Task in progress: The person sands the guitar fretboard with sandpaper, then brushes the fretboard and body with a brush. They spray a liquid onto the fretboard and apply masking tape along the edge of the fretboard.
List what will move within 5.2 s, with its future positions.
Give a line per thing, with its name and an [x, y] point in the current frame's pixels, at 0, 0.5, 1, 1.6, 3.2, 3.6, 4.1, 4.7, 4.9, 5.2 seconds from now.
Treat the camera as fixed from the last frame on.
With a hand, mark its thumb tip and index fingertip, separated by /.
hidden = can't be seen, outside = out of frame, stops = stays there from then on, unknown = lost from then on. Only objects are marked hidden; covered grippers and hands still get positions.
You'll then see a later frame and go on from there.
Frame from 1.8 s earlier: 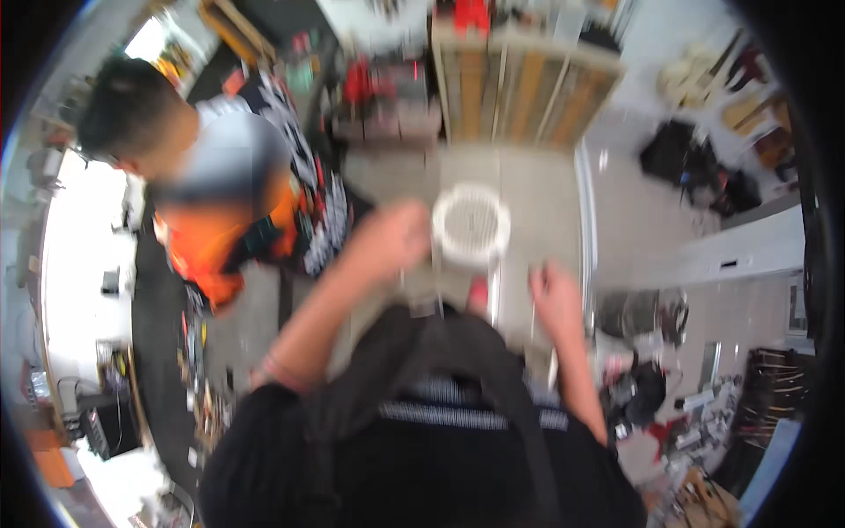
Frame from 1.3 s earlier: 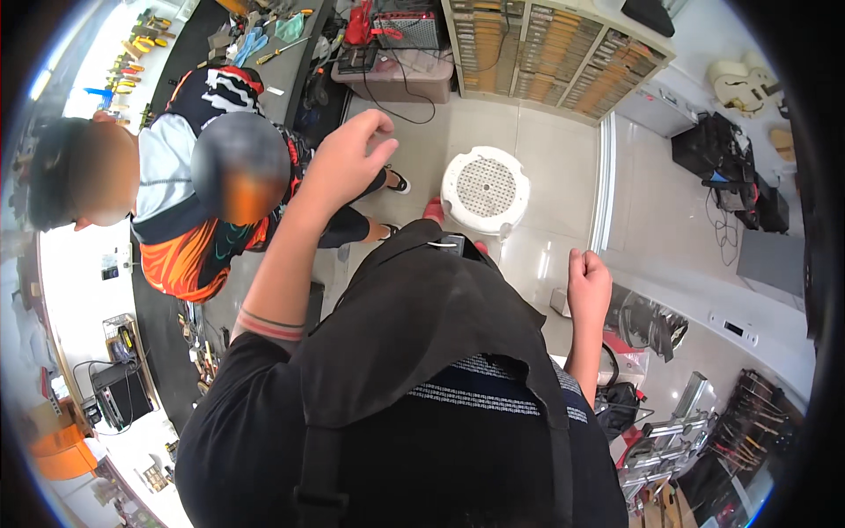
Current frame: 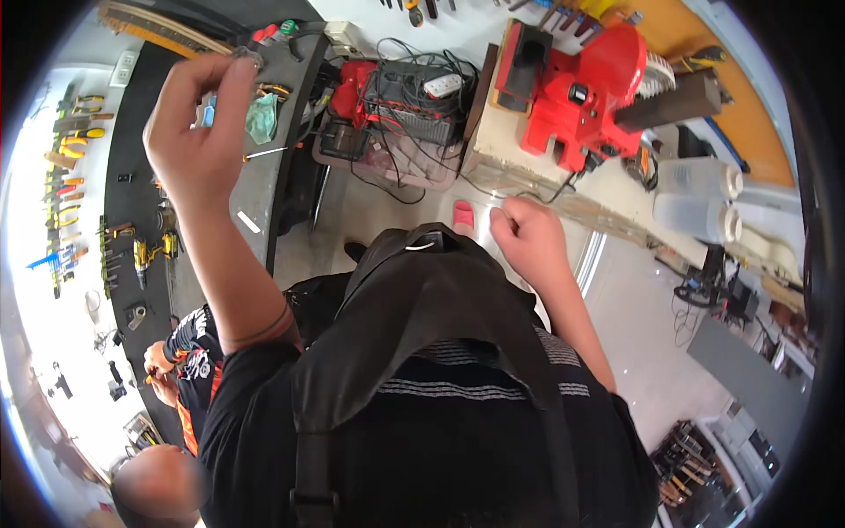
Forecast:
cream masking tape roll: hidden hidden hidden hidden [140, 81] [152, 89] [155, 96] [151, 116] [154, 119] [147, 126]
beige masking tape roll: hidden hidden hidden hidden [112, 78] [128, 81] [134, 88] [130, 104] [133, 106] [126, 115]
white tape roll with blue core: hidden hidden hidden hidden [111, 54] [128, 60] [135, 66] [129, 83] [132, 85] [124, 95]
left hand: [252, 70]/[242, 68] [147, 27]/[135, 36] unknown
right hand: [494, 216]/[512, 229] outside unknown

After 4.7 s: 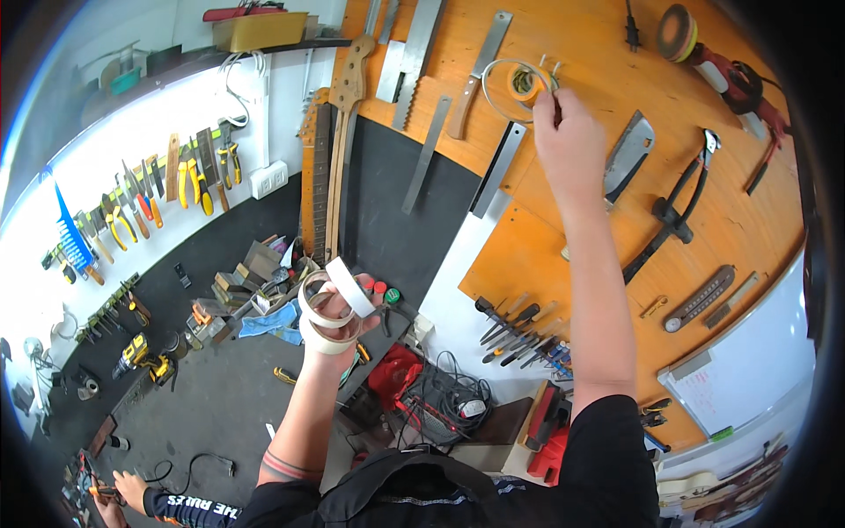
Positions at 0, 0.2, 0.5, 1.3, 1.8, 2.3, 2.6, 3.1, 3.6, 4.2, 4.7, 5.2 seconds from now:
cream masking tape roll: [327, 331] [326, 335] [317, 336] [299, 345] [309, 346] [325, 345] [342, 343] [378, 334] [392, 359] [394, 351] [381, 312] [412, 320]
beige masking tape roll: [323, 298] [323, 302] [314, 304] [295, 311] [305, 311] [323, 309] [339, 304] [398, 309] [411, 342] [392, 312] [523, 132] [560, 85]
white tape roll with blue core: [350, 286] [348, 291] [338, 292] [320, 300] [331, 300] [350, 298] [370, 294] [419, 289] [426, 327] [422, 349] [569, 159] [560, 79]
thin white tape roll: [516, 91] [557, 102] [523, 80] [501, 116] [501, 195] [506, 237] [531, 256] [573, 355] [451, 371] [433, 395] [519, 223] [510, 281]
small yellow tape roll: [523, 83] [523, 83] [523, 83] [495, 136] [489, 156] [507, 200] [520, 239] [514, 354] [457, 376] [428, 405] hidden hidden
left hand: [342, 282]/[351, 276] [340, 287]/[343, 277] [333, 292]/[334, 279] [316, 302]/[317, 285] [326, 302]/[330, 283] [349, 305]/[354, 282] [364, 291]/[372, 269] [398, 297]/[405, 280] [408, 324]/[412, 311] [396, 328]/[390, 311] [385, 331]/[378, 322] [414, 328]/[415, 319]
right hand: [547, 93]/[550, 116] [556, 91]/[557, 111] [527, 79]/[537, 87] [520, 133]/[534, 126] [516, 177]/[533, 162] [534, 221]/[546, 204] [546, 237]/[548, 235] [528, 344]/[533, 334] [450, 354]/[444, 339] [411, 380]/[408, 365] [531, 203]/[534, 178] [552, 116]/[542, 104]

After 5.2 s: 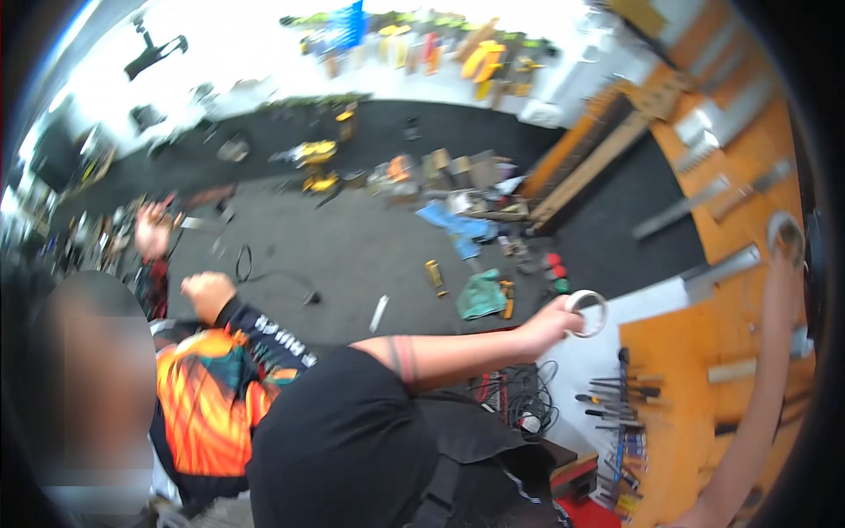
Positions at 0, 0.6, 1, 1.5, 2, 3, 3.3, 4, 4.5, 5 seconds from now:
cream masking tape roll: [585, 314] [557, 346] [346, 489] outside outside [40, 411] [38, 389] [45, 336] stops
thin white tape roll: [694, 343] [654, 379] [401, 514] outside outside [43, 404] [39, 379] [48, 329] stops
small yellow tape roll: hidden hidden [387, 507] outside outside [43, 407] [39, 380] [47, 329] stops
left hand: [583, 321]/[586, 315] [568, 359]/[576, 346] [374, 494]/[366, 467] outside outside [41, 408]/[44, 405] [39, 383]/[41, 383] [51, 339]/[50, 333] stops
right hand: [768, 255]/[767, 240] [664, 356]/[644, 333] [401, 502]/[361, 501] [201, 525]/[189, 517] outside [44, 398]/[48, 402] [44, 367]/[47, 367] [96, 407]/[95, 400] [134, 430]/[144, 427] [124, 386]/[132, 383]

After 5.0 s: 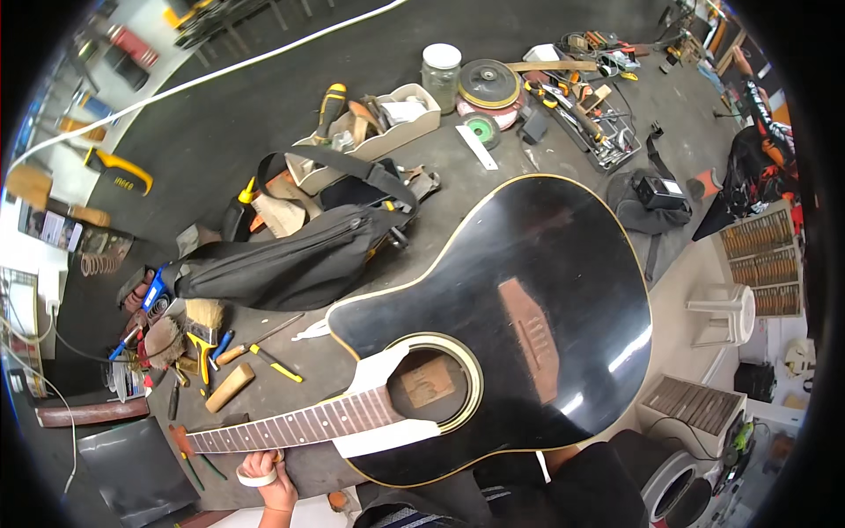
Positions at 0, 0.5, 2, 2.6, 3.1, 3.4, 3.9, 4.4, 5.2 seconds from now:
cream masking tape roll: [257, 474] [262, 470] [295, 513] [286, 487] [291, 482] [300, 479] [283, 518] [196, 493] [277, 391]
small yellow tape roll: [270, 444] [267, 438] [269, 437] [269, 437] [269, 437] [269, 437] [269, 437] [269, 416] [320, 357]
black acoustic guitar: [475, 356] [475, 356] [523, 306] [540, 278] [517, 319] [501, 315] [530, 306] stops
wooden neck rest block: hidden hidden [298, 498] [292, 469] [289, 464] [297, 460] [296, 475] stops
left hand: [280, 466]/[275, 456] [281, 454]/[277, 449] [304, 470]/[290, 498] [303, 444]/[286, 471] [309, 444]/[289, 467] [316, 441]/[296, 467] [301, 522]/[312, 514] [212, 505]/[212, 500] [284, 396]/[281, 384]
right hand: [500, 397]/[502, 382] [502, 396]/[498, 386] [491, 392]/[519, 380] [503, 379]/[531, 366] [418, 418]/[387, 406] [397, 422]/[395, 407] [285, 413]/[273, 412] [293, 398]/[286, 402] [344, 348]/[334, 334]

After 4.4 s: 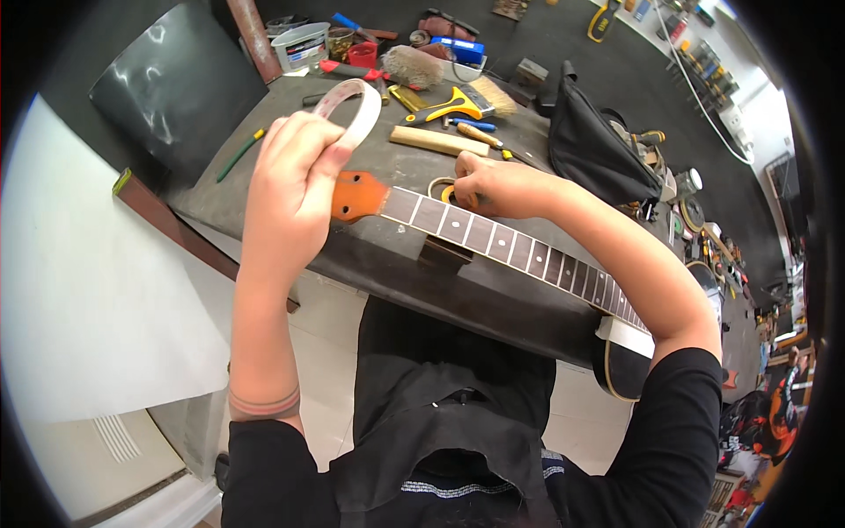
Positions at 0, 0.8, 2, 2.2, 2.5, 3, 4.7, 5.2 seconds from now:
cream masking tape roll: [346, 116] [471, 190] [489, 200] stops
thin white tape roll: [442, 189] [442, 189] [588, 361] [576, 363] [564, 371] [552, 361] [541, 371] [544, 369]
small yellow tape roll: [450, 195] [564, 206] [586, 234] stops
left hand: [347, 146]/[344, 146] [478, 201]/[474, 194] [562, 396]/[576, 380] [555, 396]/[586, 390] [553, 403]/[583, 398] [545, 391]/[567, 387] [535, 401]/[558, 396] [534, 396]/[553, 389]
right hand: [477, 212]/[473, 206] [571, 224]/[569, 212] [595, 364]/[618, 350] [582, 391]/[605, 370] [567, 400]/[589, 387] [557, 388]/[582, 372] [547, 396]/[569, 382] [558, 392]/[572, 392]

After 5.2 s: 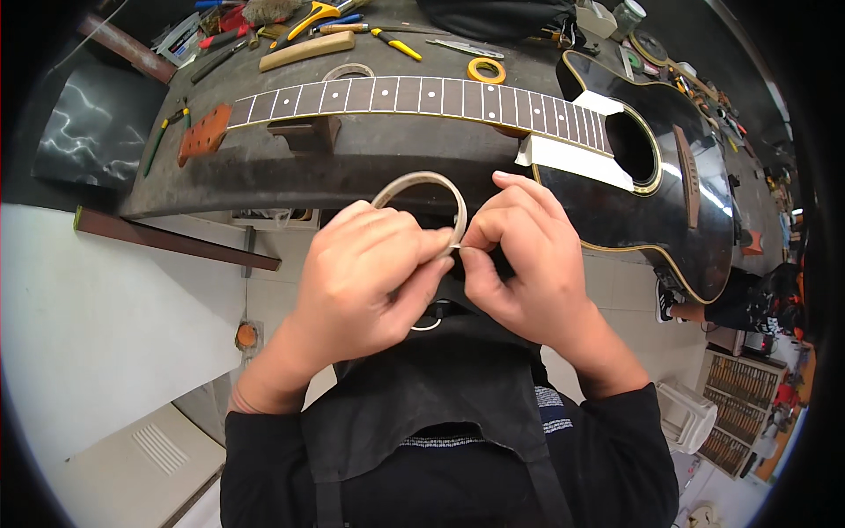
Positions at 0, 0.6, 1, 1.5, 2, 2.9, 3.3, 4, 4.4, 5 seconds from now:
cream masking tape roll: [349, 74] [349, 74] [349, 74] [349, 74] [349, 74] [349, 74] [349, 74] [327, 118] [369, 36] [527, 150]
thin white tape roll: [419, 214] [378, 174] [519, 235] [651, 426] hidden hidden hidden hidden hidden hidden
left hand: [434, 259]/[443, 240] [403, 226]/[412, 171] [483, 289]/[493, 239] [606, 410]/[648, 406] [579, 413]/[624, 405] [524, 483]/[525, 478] [294, 222]/[307, 220] [320, 97]/[311, 88] [347, 13]/[340, 9] [523, 161]/[508, 131]
right hand: [470, 248]/[478, 239] [490, 270]/[514, 263] [573, 268]/[581, 247] [643, 461]/[644, 449] [586, 504]/[589, 507] [508, 298]/[487, 289] [519, 297]/[501, 300] [533, 304]/[531, 307] [572, 338]/[560, 339] [580, 182]/[595, 152]

